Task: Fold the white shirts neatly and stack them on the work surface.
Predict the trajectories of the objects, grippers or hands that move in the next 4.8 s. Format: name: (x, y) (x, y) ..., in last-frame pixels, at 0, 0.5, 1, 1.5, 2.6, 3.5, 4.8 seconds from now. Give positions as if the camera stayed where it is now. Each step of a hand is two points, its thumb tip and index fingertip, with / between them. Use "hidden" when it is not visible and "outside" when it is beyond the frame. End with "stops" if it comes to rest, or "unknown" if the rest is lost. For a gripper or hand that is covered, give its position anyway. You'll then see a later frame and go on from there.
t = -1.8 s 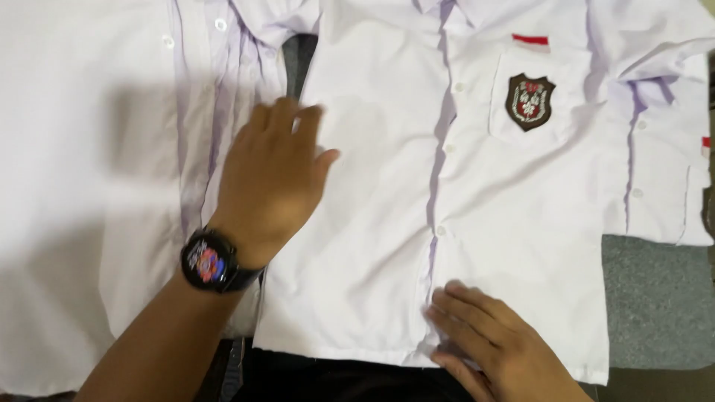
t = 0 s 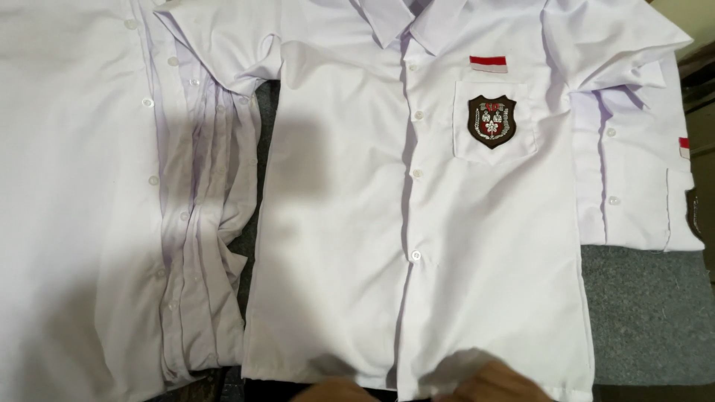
white short-sleeved shirt with crest and flag patch: (413, 184) (424, 189) (423, 229) (431, 280) (399, 298) (399, 265) (389, 262)
left hand: (408, 348)/(398, 339) (305, 217)/(288, 243) (311, 237)/(270, 198) (310, 237)/(294, 212) (355, 173)/(356, 154) (459, 234)/(465, 159) (497, 209)/(479, 107)
right hand: (551, 355)/(572, 369) (564, 262)/(582, 259) (575, 262)/(607, 245) (581, 286)/(590, 266) (577, 165)/(587, 164) (561, 174)/(556, 181) (482, 153)/(523, 109)

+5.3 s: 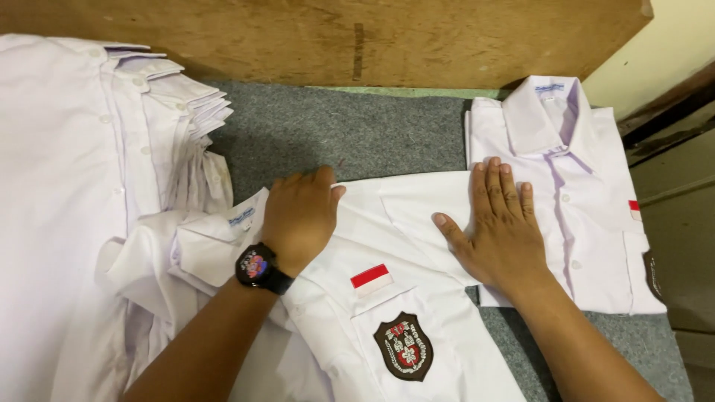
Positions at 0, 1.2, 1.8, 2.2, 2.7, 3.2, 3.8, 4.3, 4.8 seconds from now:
white short-sleeved shirt with crest and flag patch: (346, 363) (322, 341) (315, 336) (317, 341) (322, 348) (328, 362) (332, 367) (340, 355) (448, 340)
left hand: (339, 190)/(329, 191) (312, 268)/(314, 204) (309, 277)/(284, 213) (317, 258)/(316, 207) (319, 256)/(319, 204) (321, 259)/(321, 205) (323, 257)/(322, 205) (357, 193)/(350, 183) (326, 180)/(324, 150)
right hand: (440, 216)/(481, 166) (377, 262)/(351, 201) (388, 204)/(381, 169) (330, 247)/(327, 238) (323, 248)/(327, 247) outside (394, 300)/(410, 321) (489, 233)/(504, 224) (646, 230)/(662, 254)

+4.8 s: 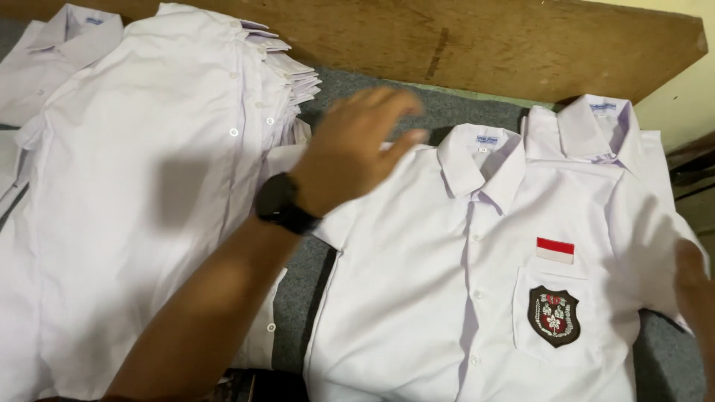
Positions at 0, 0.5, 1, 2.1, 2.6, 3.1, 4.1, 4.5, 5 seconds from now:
white short-sleeved shirt with crest and flag patch: (474, 329) (470, 318) (445, 281) (429, 290) stops
left hand: (421, 132)/(418, 112) (285, 148)/(270, 136) (269, 152)/(257, 131) (339, 328)/(337, 231) stops
right hand: (681, 238)/(694, 268) (431, 172)/(450, 158) (317, 249)/(320, 245) (348, 251)/(353, 262) outside (321, 290)/(307, 280) (343, 245)/(341, 253) outside/(222, 384) (334, 259)/(329, 262)

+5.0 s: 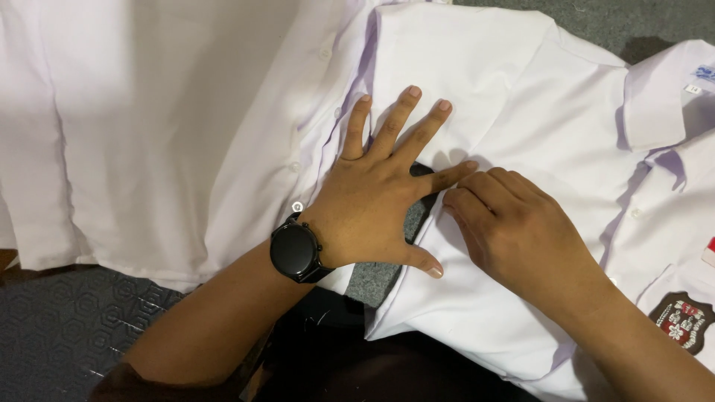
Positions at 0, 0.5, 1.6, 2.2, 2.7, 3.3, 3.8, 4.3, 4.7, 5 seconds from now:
white short-sleeved shirt with crest and flag patch: (606, 285) (610, 283) (627, 255) (625, 267) (624, 277) (619, 287) (632, 310) (626, 314) (624, 321) (621, 327)
left hand: (440, 280)/(478, 161) (452, 229)/(417, 207) (452, 217)/(422, 230) (441, 217)/(450, 194) (447, 225)/(482, 202) (431, 307)/(483, 231) (422, 302)/(487, 236) (467, 309)/(507, 280) (466, 306)/(502, 283) (470, 256)/(487, 237)
right hand: (466, 198)/(457, 201) (470, 213)/(469, 214) (471, 216)/(461, 222) (434, 286)/(434, 290) (496, 268)/(488, 257) (441, 283)/(444, 286) outside/(314, 393) (459, 345)/(468, 333) (453, 341)/(454, 345) (365, 366)/(348, 351)

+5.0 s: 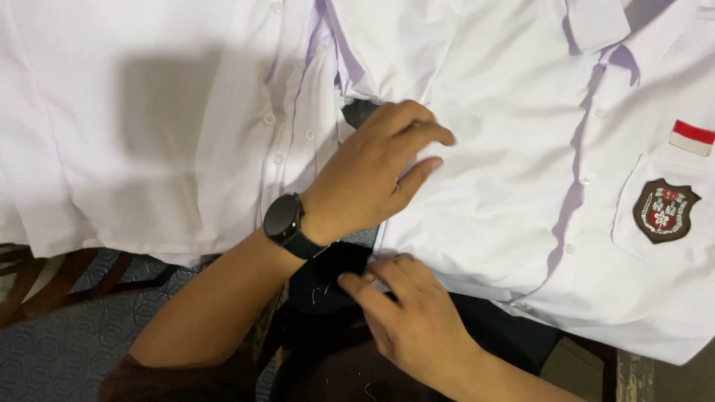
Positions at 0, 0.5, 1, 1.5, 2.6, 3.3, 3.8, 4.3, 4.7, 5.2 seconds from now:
white short-sleeved shirt with crest and flag patch: (583, 188) (575, 180) (587, 174) (597, 174) (584, 174) (586, 176) stops
left hand: (438, 162)/(450, 141) (409, 202)/(404, 195) (458, 215)/(449, 228) (464, 211)/(452, 227) (456, 212)/(443, 227) (457, 209)/(444, 226) (456, 208)/(441, 224) (458, 214)/(449, 226) stops
right hand: (363, 290)/(343, 276) (416, 237)/(418, 231) (457, 231)/(464, 230) (467, 229)/(462, 238) (435, 255)/(449, 271) (475, 249)/(470, 260) (346, 358)/(360, 371) (453, 228)/(464, 216) (465, 220)/(463, 227) (476, 221)/(470, 230)

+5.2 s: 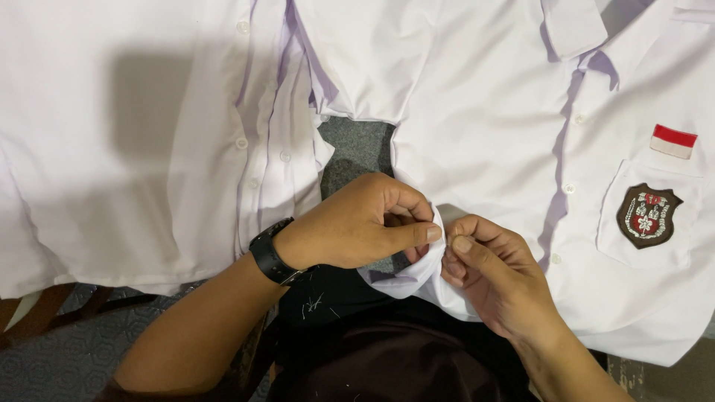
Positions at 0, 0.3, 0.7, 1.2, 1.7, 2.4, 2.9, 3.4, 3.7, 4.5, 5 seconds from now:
white short-sleeved shirt with crest and flag patch: (566, 197) (576, 200) (563, 218) (574, 206) (562, 199) (517, 192) (527, 179) (555, 142) (575, 150) (539, 155) (575, 154)
left hand: (442, 236)/(432, 249) (399, 261)/(371, 266) (371, 81)/(315, 56) outside (445, 91)/(468, 11) outside outside outside (418, 149)/(367, 204) (314, 253)/(362, 259) (387, 281)/(424, 245)
right hand: (457, 240)/(452, 249) (479, 285)/(477, 280) (483, 185)/(473, 152) outside (478, 15)/outside (705, 10)/outside outside outside outside (672, 353)/(629, 347) (650, 372)/(634, 335)

